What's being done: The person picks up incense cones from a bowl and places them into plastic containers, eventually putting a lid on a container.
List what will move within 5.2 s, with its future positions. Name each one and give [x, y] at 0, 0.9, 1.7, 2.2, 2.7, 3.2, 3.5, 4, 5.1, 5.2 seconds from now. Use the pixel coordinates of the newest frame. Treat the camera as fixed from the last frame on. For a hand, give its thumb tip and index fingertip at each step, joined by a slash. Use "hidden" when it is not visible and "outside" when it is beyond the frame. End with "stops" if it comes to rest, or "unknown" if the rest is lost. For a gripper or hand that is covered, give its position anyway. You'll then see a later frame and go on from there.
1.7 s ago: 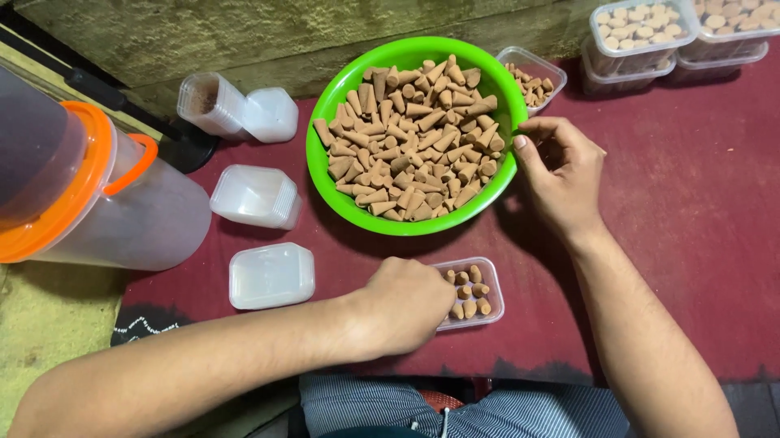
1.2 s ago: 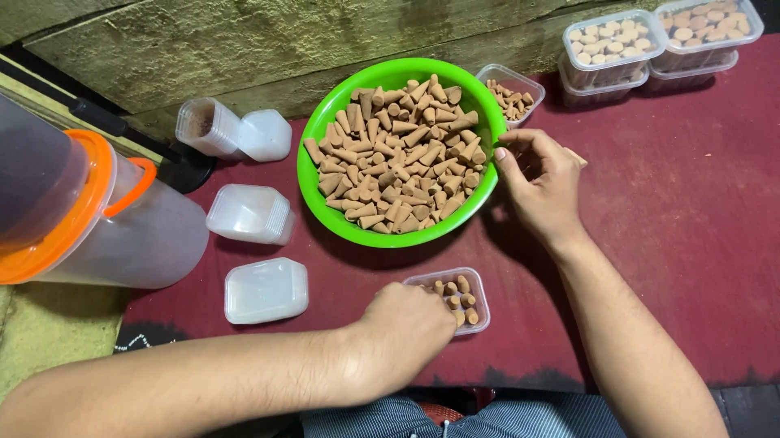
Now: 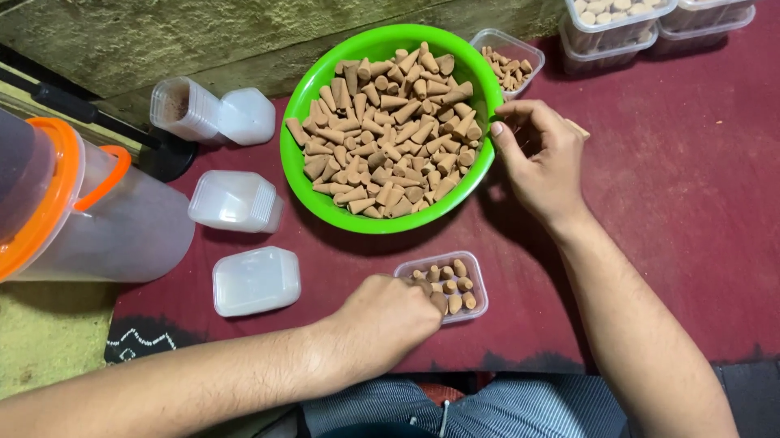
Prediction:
left hand: [411, 317]/[418, 314] [424, 294]/[422, 298] [436, 295]/[435, 285] [387, 264]/[385, 239] [404, 274]/[397, 273] [400, 277]/[395, 273] [406, 289]/[408, 260] [405, 283]/[410, 255] [384, 277]/[400, 257] [375, 276]/[389, 258]
right hand: [495, 124]/[497, 113] [495, 123]/[495, 113] [496, 125]/[497, 117] [495, 126]/[498, 116] [494, 132]/[487, 125] [497, 133]/[495, 116] [470, 148]/[471, 118] [442, 154]/[421, 124] [386, 148]/[385, 128] [377, 197]/[373, 171]

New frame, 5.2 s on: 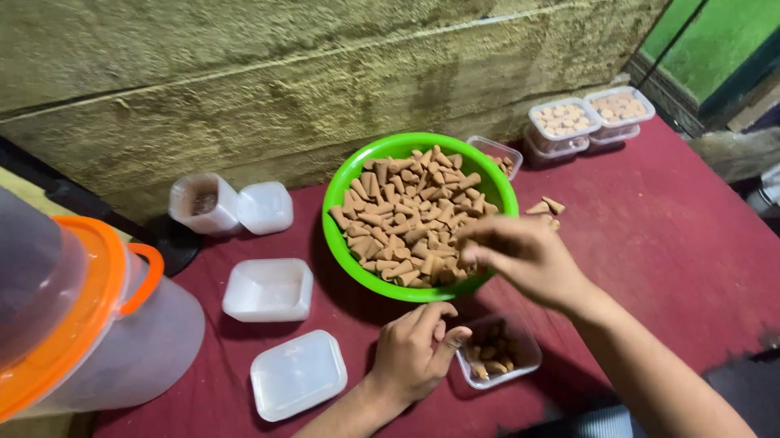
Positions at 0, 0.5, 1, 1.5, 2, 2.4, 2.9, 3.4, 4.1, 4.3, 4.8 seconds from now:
brown incense cone: [467, 258] [477, 340] [464, 341] [468, 332] [468, 336] [469, 335] [467, 337] [481, 335] [466, 334] stops
left hand: [464, 334]/[452, 320] [482, 347]/[480, 337] [466, 340]/[456, 340] [482, 334]/[476, 325] [482, 337]/[474, 333] [482, 335]/[474, 324] [465, 331]/[468, 318] [454, 326]/[461, 316] [461, 327]/[466, 322] stops
right hand: [464, 261]/[453, 240] [509, 335]/[513, 317] [527, 337]/[537, 316] [513, 337]/[517, 322] [525, 333]/[516, 324] [519, 345]/[519, 328] [472, 341]/[476, 330] [480, 346]/[481, 331] [470, 345]/[460, 322] [481, 352]/[465, 327] [465, 235]/[455, 228]

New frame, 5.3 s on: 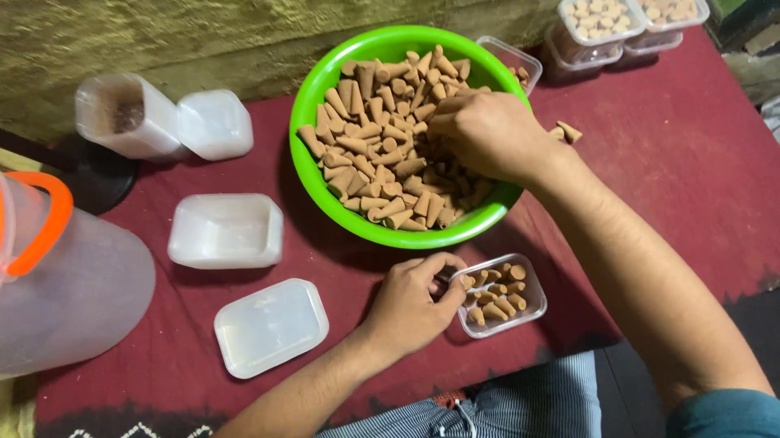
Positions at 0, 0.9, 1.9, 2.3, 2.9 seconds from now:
left hand: [461, 285]/[465, 273] [465, 278]/[471, 274] [469, 288]/[472, 269] [467, 292]/[465, 268] [461, 268]/[456, 267]
right hand: [443, 140]/[443, 140] [496, 290]/[486, 272] [505, 281]/[484, 285] [518, 264]/[500, 260] [473, 151]/[460, 157]

